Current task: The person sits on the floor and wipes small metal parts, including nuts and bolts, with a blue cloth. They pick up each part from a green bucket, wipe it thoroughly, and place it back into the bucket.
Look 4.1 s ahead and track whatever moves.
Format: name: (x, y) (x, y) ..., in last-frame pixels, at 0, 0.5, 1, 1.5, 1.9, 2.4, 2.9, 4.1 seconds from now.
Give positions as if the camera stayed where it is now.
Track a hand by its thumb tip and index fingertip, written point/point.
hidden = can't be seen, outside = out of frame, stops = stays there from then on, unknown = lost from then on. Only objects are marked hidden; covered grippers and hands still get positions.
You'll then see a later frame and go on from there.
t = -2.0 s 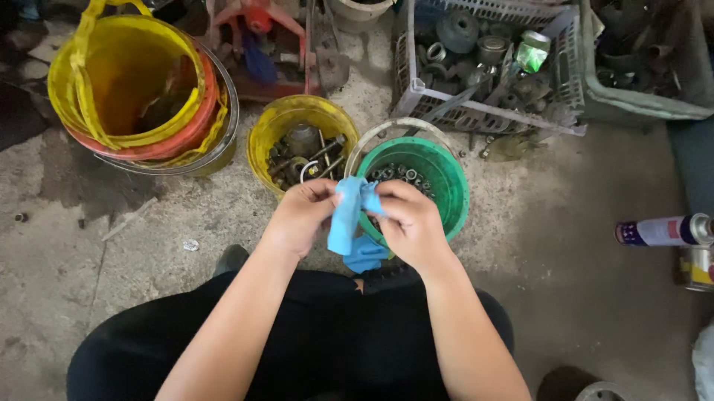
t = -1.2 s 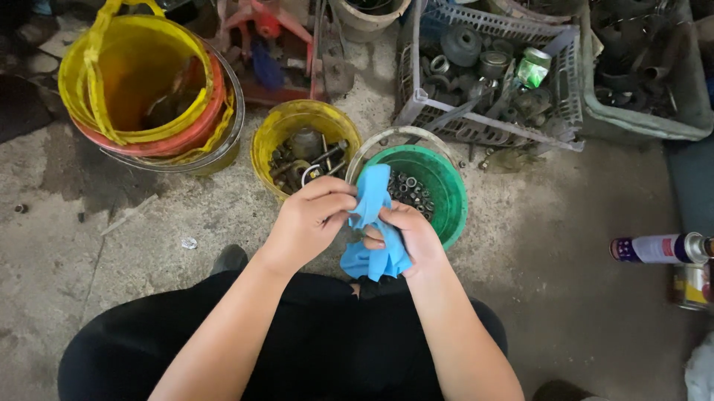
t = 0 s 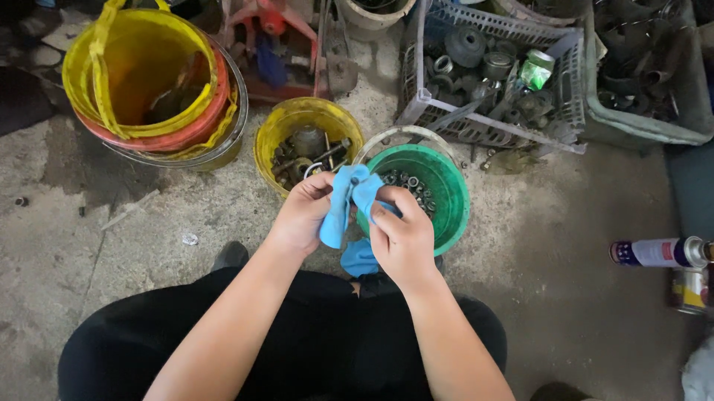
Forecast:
blue cloth with large grease stain: (338, 206) (346, 187) (359, 192) (361, 195) (362, 211) (363, 201) (359, 196) (362, 207)
crumpled blue cloth: (370, 194) (375, 197) (387, 220) (394, 219) (393, 216) (389, 216) (387, 216) (394, 221)
left hand: (343, 194)/(343, 189) (349, 198)/(345, 184) (360, 205)/(359, 190) (363, 205)/(359, 193) (359, 196)/(361, 200) (357, 197)/(363, 186) (357, 200)/(363, 182) (366, 211)/(364, 191)
right hand: (371, 213)/(363, 203) (370, 211)/(366, 203) (377, 209)/(373, 209) (386, 205)/(377, 209) (381, 212)/(378, 206) (380, 216)/(378, 208) (378, 215)/(376, 211) (387, 213)/(375, 207)

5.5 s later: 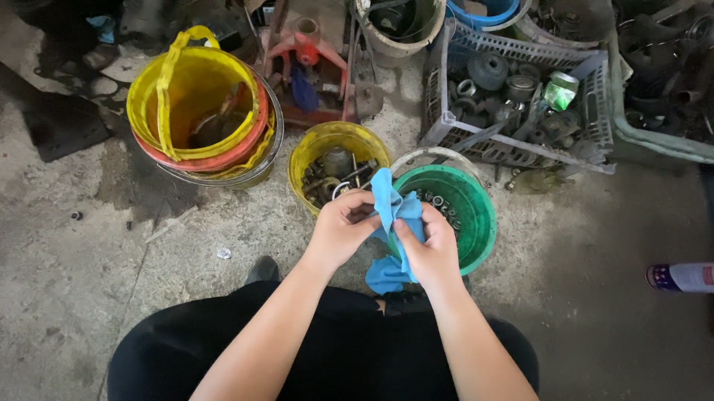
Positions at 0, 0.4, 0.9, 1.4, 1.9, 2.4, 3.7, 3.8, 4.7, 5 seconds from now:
blue cloth with large grease stain: (384, 202) (383, 206) (378, 222) (364, 222) (359, 207) (361, 207) (337, 202) stops
crumpled blue cloth: (409, 222) (425, 240) (423, 247) (419, 241) (408, 222) (404, 220) (504, 203) (509, 203) (492, 202) (489, 190)
shiny metal nut: hidden hidden hidden (410, 206) (391, 209) (388, 205) hidden hidden hidden hidden
left hand: (384, 218)/(388, 203) (353, 189)/(370, 185) (369, 204)/(385, 199) (367, 199)/(384, 205) (389, 215)/(392, 204) (375, 215)/(378, 204) (321, 183)/(339, 175) (320, 181)/(338, 173) (321, 186)/(337, 177) (320, 186)/(337, 179)
right hand: (396, 222)/(398, 216) (428, 211)/(415, 203) (426, 213)/(410, 201) (418, 216)/(405, 207) (395, 225)/(397, 215) (396, 221)/(396, 216) (496, 201)/(497, 189) (499, 202)/(503, 192) (496, 189)/(494, 191) (478, 191)/(485, 189)

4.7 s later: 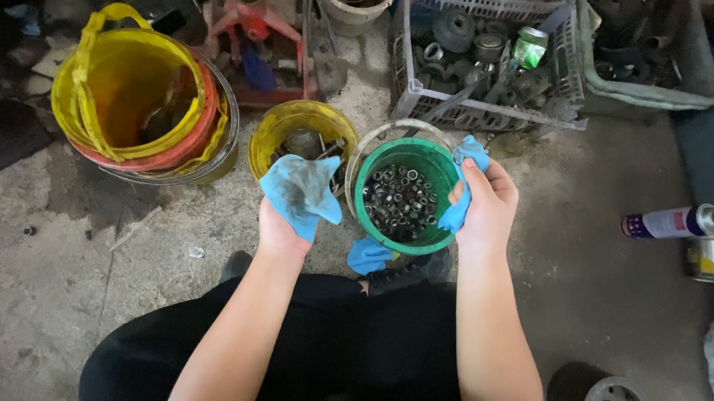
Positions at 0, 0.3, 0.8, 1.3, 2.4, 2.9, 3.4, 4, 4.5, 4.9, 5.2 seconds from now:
blue cloth with large grease stain: (301, 193) (302, 193) (304, 197) (310, 197) (348, 213) (341, 213) (341, 201) (346, 201) (342, 220) (321, 252) (315, 246)
crumpled blue cloth: (465, 176) (463, 162) (423, 195) (410, 202) (389, 204) (378, 202) (386, 218) (383, 203) (372, 221) (355, 267) (347, 265)
shiny metal nut: hidden hidden hidden hidden (369, 205) (358, 199) (357, 191) (358, 195) hidden hidden hidden
left hand: (283, 174)/(300, 163) (282, 175)/(300, 165) (285, 174)/(303, 168) (299, 174)/(313, 170) (356, 199)/(363, 189) (351, 198)/(357, 188) (350, 202)/(354, 182) (350, 199)/(357, 179) (344, 220)/(350, 210) (327, 252)/(328, 232) (324, 253)/(324, 233)
right hand: (469, 161)/(466, 164) (452, 164)/(459, 161) (427, 207)/(428, 199) (390, 204)/(396, 196) (364, 217)/(380, 203) (360, 219)/(365, 202) (381, 200)/(376, 210) (376, 200)/(371, 190) (359, 230)/(362, 214) (339, 271)/(344, 259) (335, 273)/(340, 256)

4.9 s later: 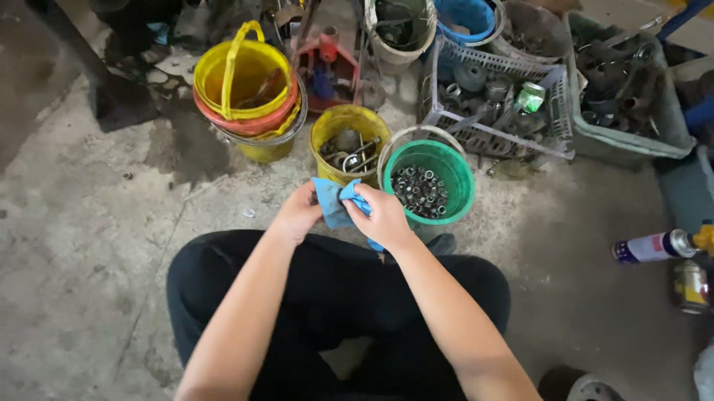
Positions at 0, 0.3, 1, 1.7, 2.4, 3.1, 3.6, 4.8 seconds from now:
blue cloth with large grease stain: (330, 203) (325, 200) (336, 192) (333, 180) (322, 181) (319, 179) (322, 180) (322, 185)
crumpled blue cloth: (357, 202) (351, 199) (363, 190) (358, 171) (345, 172) (341, 167) (343, 167) (343, 179)
left hand: (335, 202)/(337, 188) (332, 207)/(333, 191) (347, 200)/(344, 184) (340, 182)/(342, 173) (323, 176)/(325, 165) (323, 176)/(321, 163) (325, 175)/(323, 165) (328, 181)/(326, 171)
right hand: (344, 203)/(349, 194) (341, 205)/(346, 191) (353, 197)/(361, 188) (349, 178)/(358, 168) (335, 172)/(339, 165) (331, 174)/(335, 163) (332, 171)/(336, 163) (337, 182)/(339, 174)

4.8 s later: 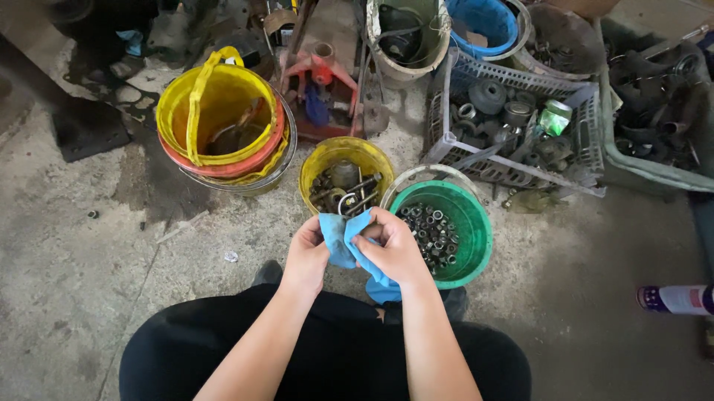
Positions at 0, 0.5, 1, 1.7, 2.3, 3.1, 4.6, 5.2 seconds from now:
blue cloth with large grease stain: (335, 238) (336, 237) (336, 233) (337, 232) (335, 232) (330, 234) (325, 230) (321, 228)
crumpled blue cloth: (360, 238) (360, 238) (361, 233) (358, 232) (356, 226) (353, 229) (350, 228) (346, 230)
left hand: (342, 234)/(340, 222) (339, 230)/(340, 222) (342, 234)/(343, 222) (335, 234)/(337, 222) (340, 232)/(339, 217) (333, 227)/(330, 214) (325, 223)/(327, 213) (323, 222)/(325, 216)
right hand: (353, 241)/(356, 232) (356, 232)/(362, 229) (356, 232)/(355, 221) (354, 234)/(351, 221) (351, 232)/(350, 217) (350, 234)/(349, 216) (343, 232)/(346, 218) (339, 236)/(348, 235)

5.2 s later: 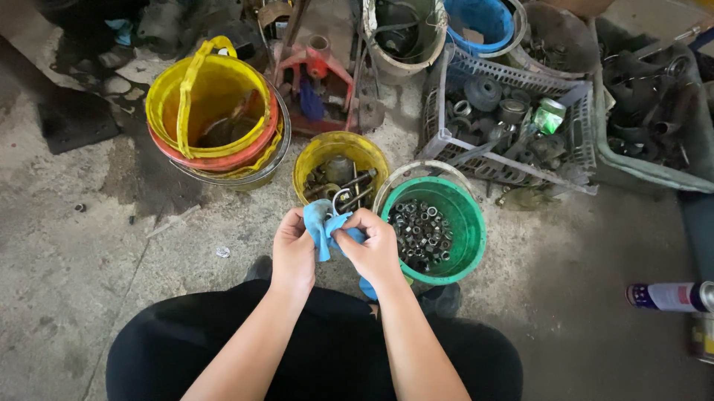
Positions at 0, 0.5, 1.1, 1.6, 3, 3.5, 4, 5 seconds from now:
blue cloth with large grease stain: (317, 225) (316, 228) (319, 228) (322, 230) (326, 227) (325, 223) (339, 236) (334, 234)
crumpled blue cloth: (343, 227) (345, 223) (345, 226) (349, 226) (376, 227) (351, 235) (359, 230) (352, 232)
left hand: (319, 219)/(321, 213) (319, 219)/(321, 210) (323, 220)/(324, 212) (327, 223)/(326, 214) (324, 219)/(321, 209) (334, 231)/(333, 220) (344, 243)/(347, 236) (341, 240)/(344, 231)
right hand: (335, 233)/(344, 232) (343, 225)/(347, 214) (338, 230)/(345, 227) (341, 229)/(349, 227) (381, 209)/(383, 208) (348, 222)/(353, 223) (358, 216)/(364, 219) (350, 218)/(354, 218)

